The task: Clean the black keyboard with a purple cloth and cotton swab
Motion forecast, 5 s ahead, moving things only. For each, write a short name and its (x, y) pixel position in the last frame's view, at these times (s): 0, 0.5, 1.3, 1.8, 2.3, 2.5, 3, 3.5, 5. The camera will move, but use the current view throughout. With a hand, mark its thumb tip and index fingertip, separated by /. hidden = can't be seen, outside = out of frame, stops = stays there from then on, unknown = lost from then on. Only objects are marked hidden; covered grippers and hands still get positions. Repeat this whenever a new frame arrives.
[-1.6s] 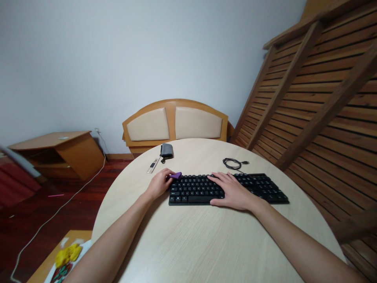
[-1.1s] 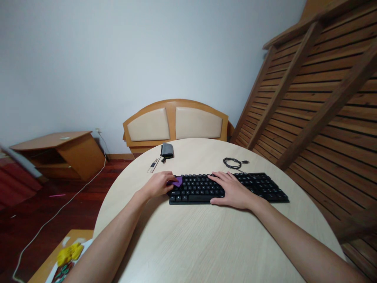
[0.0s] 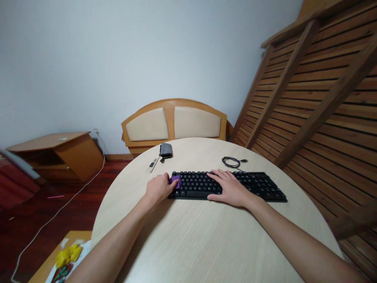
purple cloth: (176, 182) (167, 170) (172, 174) (173, 173) (168, 170) (165, 170) (164, 174) (164, 171) (172, 187)
left hand: (177, 180)/(168, 182) (166, 171)/(167, 170) (171, 176)/(176, 173) (170, 176)/(175, 175) (165, 170)/(167, 169) (159, 170)/(163, 167) (161, 172)/(159, 173) (161, 172)/(162, 164) (167, 189)/(175, 190)

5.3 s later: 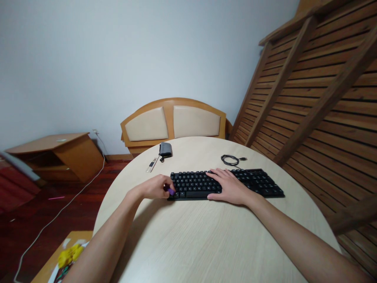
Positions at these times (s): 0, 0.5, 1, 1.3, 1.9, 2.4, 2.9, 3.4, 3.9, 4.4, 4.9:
purple cloth: (171, 191) (173, 175) (174, 183) (175, 183) (175, 186) (170, 178) (175, 175) (174, 176) (175, 179) (176, 183) (177, 187)
black keyboard: (225, 184) (222, 186) (222, 185) (222, 185) (224, 183) (222, 183) (216, 189) stops
left hand: (166, 195)/(174, 195) (170, 176)/(176, 173) (172, 185)/(179, 183) (173, 185)/(179, 183) (173, 188)/(178, 187) (169, 180)/(173, 179) (173, 177)/(177, 175) (171, 180)/(176, 177) (171, 182)/(177, 179) (173, 186)/(178, 184) (174, 190)/(179, 188)

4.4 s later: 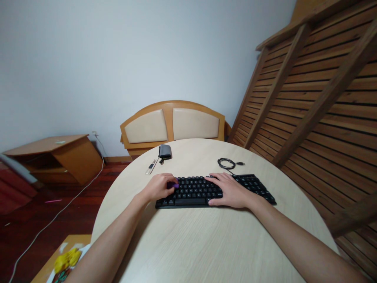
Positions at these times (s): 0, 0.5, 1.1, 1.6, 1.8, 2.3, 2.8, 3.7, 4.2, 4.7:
purple cloth: (176, 186) (177, 189) (177, 189) (174, 193) (173, 195) (165, 179) (164, 187) (169, 171) (176, 175) (177, 176)
left hand: (173, 188)/(178, 186) (174, 192)/(178, 190) (175, 190)/(179, 189) (171, 196)/(175, 196) (171, 199)/(174, 199) (163, 180)/(166, 178) (162, 190)/(166, 190) (171, 173)/(173, 172) (176, 177)/(178, 175) (178, 181)/(181, 179)

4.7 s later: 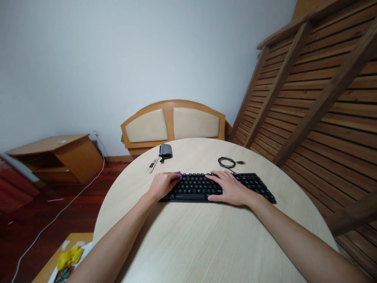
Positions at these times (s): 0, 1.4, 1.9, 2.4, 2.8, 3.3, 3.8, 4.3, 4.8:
purple cloth: (178, 175) (185, 192) (174, 169) (178, 175) (180, 176) (180, 175) (180, 176) (180, 177) (185, 182)
left hand: (179, 180)/(182, 178) (186, 193)/(189, 192) (174, 171)/(176, 170) (177, 177)/(177, 175) (179, 178)/(180, 176) (179, 179)/(181, 177) (179, 180)/(181, 177) (180, 182)/(183, 180) (184, 187)/(188, 185)

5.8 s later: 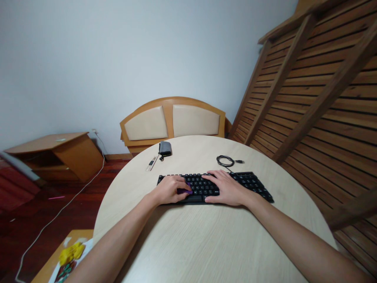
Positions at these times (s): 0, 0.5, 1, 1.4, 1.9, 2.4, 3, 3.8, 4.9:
purple cloth: (188, 191) (189, 193) (191, 196) (192, 201) (177, 165) (184, 174) (190, 186) (197, 182) (192, 183)
left hand: (187, 193)/(192, 193) (188, 194)/(192, 194) (190, 197)/(194, 197) (192, 203)/(197, 202) (180, 167)/(180, 166) (188, 180)/(190, 178) (192, 194)/(196, 192) (194, 187)/(194, 175) (191, 196)/(186, 174)
right hand: (206, 202)/(202, 177) (206, 202)/(202, 177) (206, 202)/(202, 178) (206, 202)/(202, 178) (204, 203)/(201, 178) (202, 203)/(199, 177) (202, 202)/(199, 175) (203, 181)/(202, 179) (196, 187)/(189, 186)

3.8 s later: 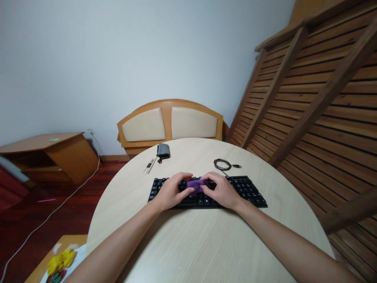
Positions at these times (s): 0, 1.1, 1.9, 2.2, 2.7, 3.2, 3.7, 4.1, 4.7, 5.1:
purple cloth: (196, 186) (192, 187) (196, 189) (199, 202) (201, 211) (194, 192) (205, 201) (210, 181) (202, 183) (218, 166)
left hand: (193, 191)/(193, 178) (190, 199)/(184, 177) stops
right hand: (202, 184)/(201, 183) (195, 191)/(188, 190) (198, 195)/(192, 195) (199, 208)/(193, 209) (200, 212)/(195, 214) (197, 196)/(191, 197) (211, 205)/(201, 208) (211, 181)/(207, 179) (204, 185)/(199, 183) (220, 168)/(216, 165)

